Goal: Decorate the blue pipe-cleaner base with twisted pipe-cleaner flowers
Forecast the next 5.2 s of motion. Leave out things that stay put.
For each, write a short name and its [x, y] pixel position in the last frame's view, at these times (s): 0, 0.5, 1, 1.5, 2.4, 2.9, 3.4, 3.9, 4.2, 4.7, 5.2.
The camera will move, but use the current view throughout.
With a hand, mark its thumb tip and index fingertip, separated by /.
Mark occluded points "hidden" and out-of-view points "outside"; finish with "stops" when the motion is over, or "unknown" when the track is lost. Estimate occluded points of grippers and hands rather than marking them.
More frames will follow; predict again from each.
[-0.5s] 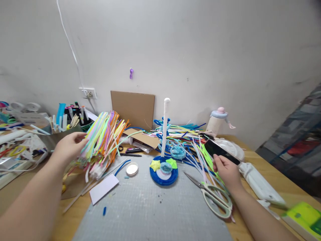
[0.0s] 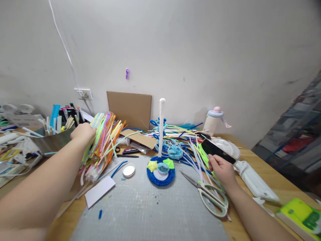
teal pipe cleaner: hidden hidden hidden [93, 113] [176, 182] [169, 167] [170, 165] [97, 116] [98, 124] hidden hidden
left hand: [100, 129]/[91, 129] [95, 127]/[89, 128] [90, 117]/[88, 118] [93, 112]/[94, 108] [149, 187]/[153, 190] [152, 176]/[154, 178] [148, 177]/[157, 174] [101, 121]/[96, 126] [100, 115]/[98, 121] [173, 210]/[167, 232] [174, 213]/[168, 233]
right hand: [210, 156]/[212, 167] [208, 157]/[210, 167] [207, 158]/[209, 168] [207, 159]/[209, 168] [206, 159]/[210, 169] [206, 159]/[210, 169] [205, 160]/[209, 169] [204, 160]/[207, 170] [205, 159]/[208, 168] [222, 155]/[222, 149] [202, 158]/[201, 158]

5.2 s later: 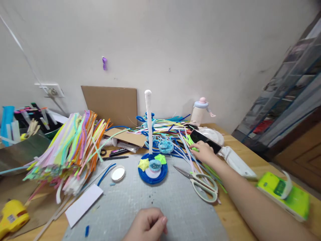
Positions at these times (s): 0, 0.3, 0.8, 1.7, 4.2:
pair of white pipe cleaners: hidden hidden [191, 160] [188, 138] outside
left hand: [169, 216]/[165, 236] [169, 217]/[164, 237] [170, 220]/[164, 239] [167, 228]/[164, 200] outside
right hand: [191, 150]/[191, 150] [189, 150]/[189, 148] [184, 152]/[187, 154] [188, 161]/[190, 171] [169, 227]/[170, 236]

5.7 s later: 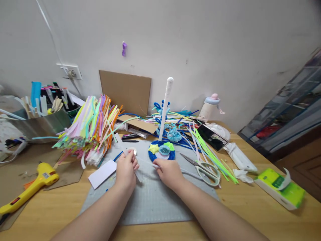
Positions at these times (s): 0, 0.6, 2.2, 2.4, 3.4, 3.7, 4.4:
pair of white pipe cleaners: [126, 155] [147, 169] [160, 167] [163, 170] stops
single white pipe cleaner: [185, 173] [225, 196] [178, 182] [178, 184] [165, 177] stops
left hand: [137, 150]/[133, 153] [151, 158]/[154, 160] [162, 172]/[162, 178] [163, 174]/[164, 180] [161, 172]/[166, 187] [160, 171]/[161, 189] [160, 171]/[163, 180]
right hand: [158, 169]/[156, 169] [225, 198]/[223, 197] [169, 179]/[169, 186] [170, 180]/[169, 187] [160, 173]/[161, 179] [159, 173]/[158, 179] [162, 175]/[161, 179]

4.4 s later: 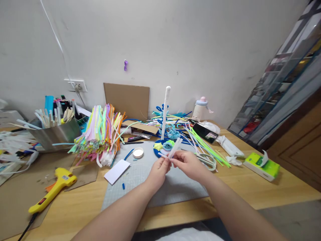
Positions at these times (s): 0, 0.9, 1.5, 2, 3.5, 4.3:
pair of white pipe cleaners: [170, 157] [171, 157] [171, 159] [183, 176] [175, 175] [172, 160]
single white pipe cleaner: [172, 160] [174, 162] [173, 163] [179, 169] [175, 169] [173, 162]
left hand: [169, 157]/[172, 166] [170, 156]/[171, 166] [170, 158]/[171, 168] [181, 176]/[176, 186] [175, 174]/[170, 182] [172, 158]/[170, 168]
right hand: [171, 160]/[171, 164] [172, 161]/[174, 166] [173, 162]/[174, 167] [181, 171]/[182, 173] [178, 171]/[178, 173] [174, 162]/[174, 166]

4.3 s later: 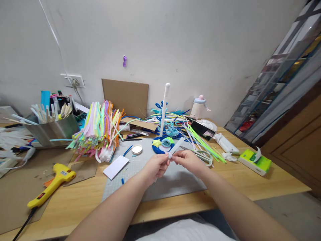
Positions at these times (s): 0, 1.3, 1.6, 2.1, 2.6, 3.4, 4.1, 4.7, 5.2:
pair of white pipe cleaners: [170, 155] [179, 182] [171, 165] [172, 156] [173, 167] [167, 160] [165, 163] [166, 157] [164, 159]
single white pipe cleaner: [171, 157] [177, 175] [171, 160] [172, 156] [175, 165] [170, 157] [171, 159] [169, 157] [172, 165]
left hand: [170, 153]/[168, 163] [181, 180]/[171, 190] [173, 163]/[168, 174] [169, 155]/[169, 166] [173, 163]/[178, 179] [172, 155]/[170, 158] [169, 152]/[168, 154] [168, 154]/[167, 157] [168, 151]/[166, 154]
right hand: [172, 158]/[172, 162] [182, 178]/[181, 178] [176, 161]/[176, 164] [175, 157]/[177, 159] [178, 166]/[179, 167] [172, 160]/[169, 161] [172, 162]/[169, 157] [170, 156]/[172, 161] [171, 163]/[167, 158]

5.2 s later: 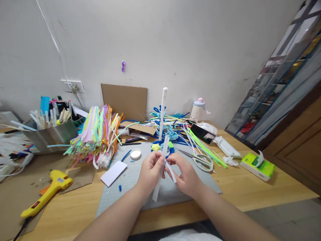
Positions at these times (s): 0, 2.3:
pair of white pipe cleaners: [161, 166] [141, 164]
single white pipe cleaner: [171, 171] [202, 157]
left hand: [166, 157]/[165, 160] [145, 173]/[141, 183]
right hand: [169, 169]/[165, 164] [195, 148]/[197, 152]

